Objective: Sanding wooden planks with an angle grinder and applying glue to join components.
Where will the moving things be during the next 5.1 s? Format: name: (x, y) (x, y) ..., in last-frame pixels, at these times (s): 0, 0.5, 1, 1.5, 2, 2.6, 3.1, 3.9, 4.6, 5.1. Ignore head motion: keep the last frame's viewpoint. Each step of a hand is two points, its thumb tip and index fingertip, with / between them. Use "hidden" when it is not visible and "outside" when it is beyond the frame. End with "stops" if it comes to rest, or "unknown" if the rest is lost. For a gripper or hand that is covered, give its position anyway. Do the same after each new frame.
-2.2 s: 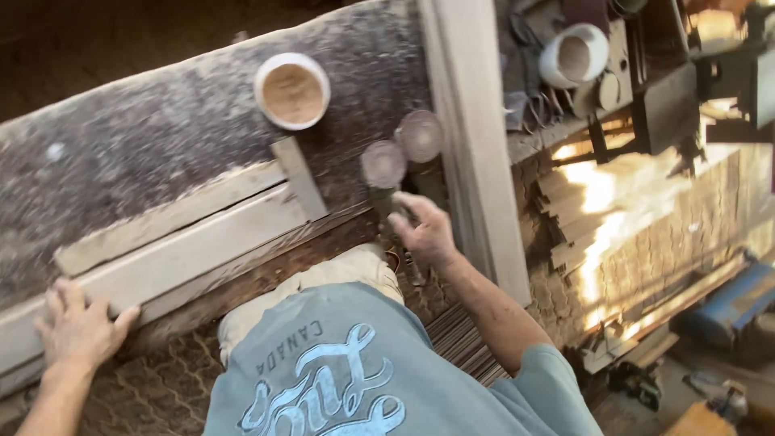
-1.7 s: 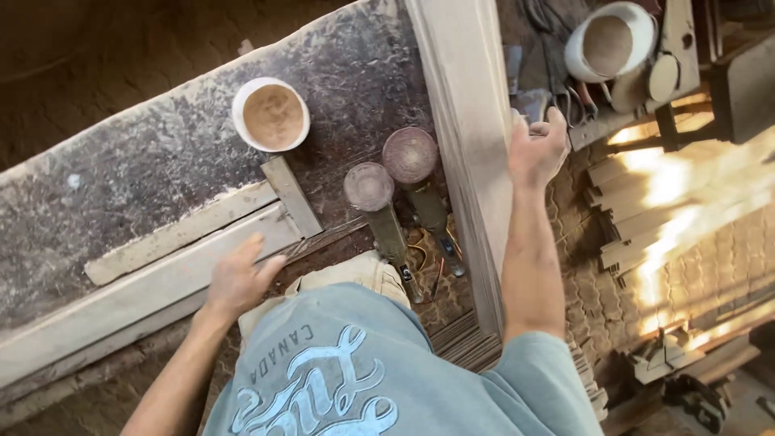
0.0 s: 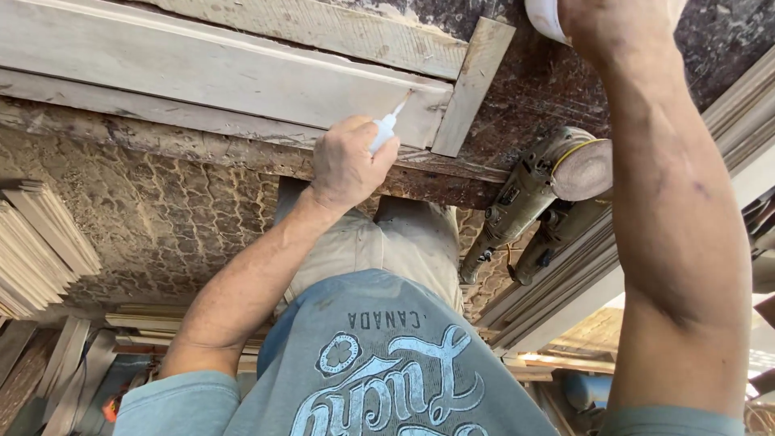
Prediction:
small white glue bottle: (380, 133) (405, 145) (403, 147) (404, 147) (404, 145) (353, 127) (320, 104) (390, 140) (405, 135) (410, 134)
left hand: (392, 138)/(372, 152) (421, 150)/(393, 164) (420, 149)/(393, 167) (419, 146)/(393, 169) (418, 144)/(392, 169) (367, 136)/(358, 143) (330, 111)/(327, 109) (408, 142)/(382, 153) (420, 138)/(387, 161) (425, 137)/(390, 162)
right hand: outside/(580, 6) (574, 5)/(577, 32) (452, 136)/(454, 137) (446, 129)/(450, 129) (437, 125)/(442, 123) (373, 147)/(441, 108) (348, 159)/(418, 112) (385, 180)/(415, 137) (386, 199)/(405, 151) (386, 199)/(405, 149)

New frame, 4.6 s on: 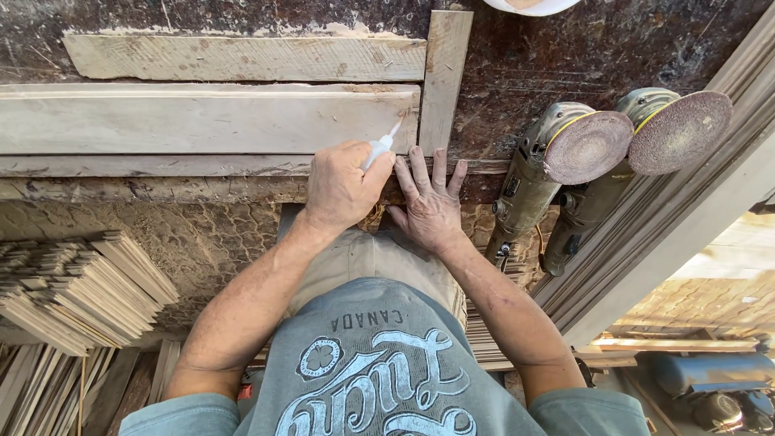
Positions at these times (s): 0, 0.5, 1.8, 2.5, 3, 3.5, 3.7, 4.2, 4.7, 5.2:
small white glue bottle: (377, 151) (381, 150) (361, 148) (347, 146) (306, 163) (258, 237) (242, 230) (242, 227) (267, 237) (285, 217)
left hand: (392, 152)/(364, 180) (396, 150)/(367, 180) (372, 146)/(354, 179) (358, 144)/(346, 178) (320, 172)/(307, 156) (268, 241)/(266, 228) (256, 237)/(242, 221) (252, 229)/(242, 215) (282, 241)/(273, 229) (298, 223)/(294, 207)
right hand: (392, 208)/(398, 159) (392, 208)/(397, 158) (394, 209)/(398, 160) (397, 210)/(402, 159) (463, 117)/(470, 91) outside outside (391, 110)/(397, 106) (389, 98)/(412, 88) (333, 160)/(349, 91)

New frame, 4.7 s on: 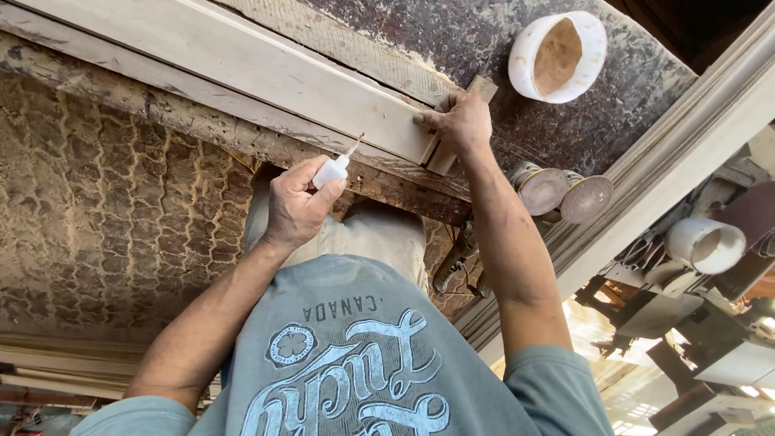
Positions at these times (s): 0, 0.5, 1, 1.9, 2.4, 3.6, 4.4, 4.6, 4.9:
small white glue bottle: (331, 173) (351, 163) (419, 149) (416, 151) (409, 141) (601, 81) (594, 87) stops
angle grinder with yellow-rimmed sanding disc: (490, 220) (490, 220) (490, 220) (490, 220) (490, 220) (490, 220) (497, 220) (450, 213) (333, 172)
left hand: (346, 179)/(339, 169) (362, 170)/(361, 157) (426, 149)/(406, 167) (422, 151)/(401, 171) (414, 140)/(399, 163) (395, 196)/(377, 209) (308, 207)/(302, 190) (327, 238)/(334, 195) (321, 257)/(333, 229)
right hand: (418, 119)/(438, 118) (361, 148)/(404, 98) (393, 206)/(410, 172) (395, 203)/(410, 171) (396, 202)/(410, 171) (585, 87)/(605, 85) (472, 202)/(510, 217) (429, 202)/(454, 195) (320, 181)/(333, 176)

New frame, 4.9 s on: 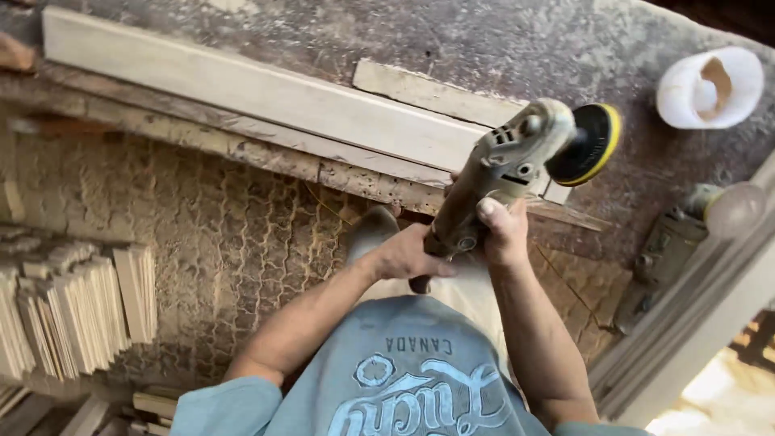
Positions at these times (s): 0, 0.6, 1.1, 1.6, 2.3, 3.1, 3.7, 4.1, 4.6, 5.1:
angle grinder with yellow-rimmed sanding disc: (478, 188) (429, 213) (490, 206) (503, 212) (426, 186) (409, 189) (472, 216) (435, 216) (427, 210) (482, 201)
left hand: (456, 273)/(461, 251) (434, 292)/(426, 289) (469, 266)/(462, 289) (485, 265)/(473, 285) (427, 246)/(434, 273) (399, 256)/(405, 286) (447, 278)/(442, 283) (426, 273)/(419, 291) (417, 272)/(420, 291) (449, 248)/(427, 261)
right hand: (476, 191)/(481, 190) (431, 223)/(425, 205) (478, 217)/(483, 200) (491, 220)/(499, 203) (423, 200)/(429, 183) (408, 206)/(417, 187) (460, 232)/(469, 211) (434, 234)/(445, 207) (427, 225)/(437, 204) (464, 204)/(470, 198)

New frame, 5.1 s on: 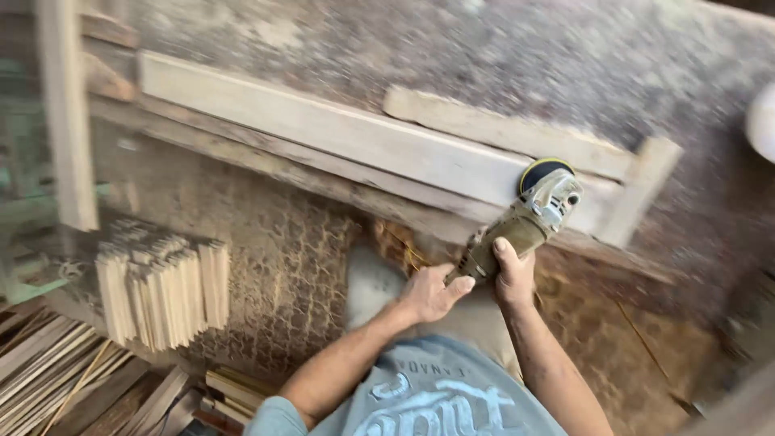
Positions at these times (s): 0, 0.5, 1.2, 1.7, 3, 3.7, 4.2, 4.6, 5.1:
angle grinder with yellow-rimmed sanding disc: (515, 233) (223, 124) (216, 142) (513, 239) (249, 159) (425, 222) (134, 137) (200, 167) (476, 246)
left hand: (472, 280)/(451, 290) (216, 171)/(216, 200) (205, 192)/(218, 226) (460, 275)/(450, 288) (237, 216)/(241, 244) (371, 261)/(374, 268) (142, 189)/(170, 211) (193, 216)/(209, 249) (423, 294)/(412, 295)
right hand: (491, 234)/(501, 228) (203, 141)/(216, 129) (187, 158)/(207, 141) (512, 229)/(506, 225) (220, 176)/(235, 161) (428, 224)/(426, 221) (107, 158)/(121, 143) (169, 182)/(199, 170) (471, 252)/(471, 246)

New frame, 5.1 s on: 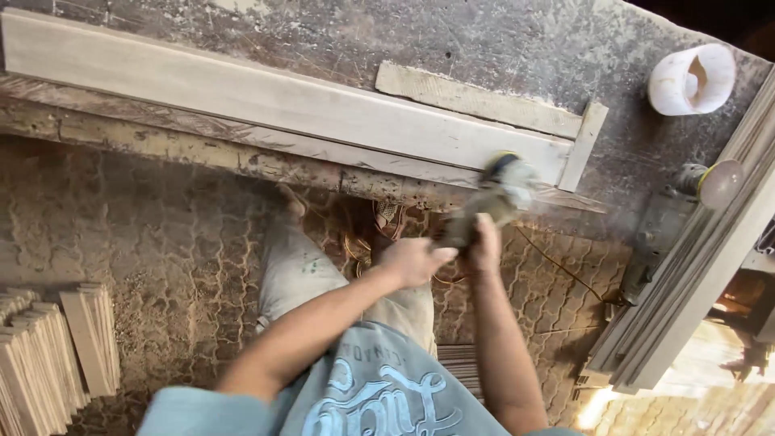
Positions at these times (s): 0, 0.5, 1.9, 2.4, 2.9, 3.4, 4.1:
long pale wooden plank: (297, 107) (297, 107) (297, 107) (297, 107) (297, 107) (320, 109) (382, 186)
angle grinder with yellow-rimmed sanding disc: (484, 208) (245, 163) (616, 280) (592, 422) (618, 333) (638, 205) (670, 211)
left hand: (451, 261)/(428, 269) (271, 231)/(275, 247) (546, 317)/(521, 302) (551, 401)/(544, 397) (528, 354)/(515, 327) (402, 154)/(386, 130) (426, 168)/(388, 172)
right hand: (478, 216)/(470, 212) (252, 186)/(261, 189) (570, 269)/(570, 254) (556, 401)/(549, 373) (561, 314)/(586, 281) (602, 206)/(645, 198) (505, 209)/(488, 199)

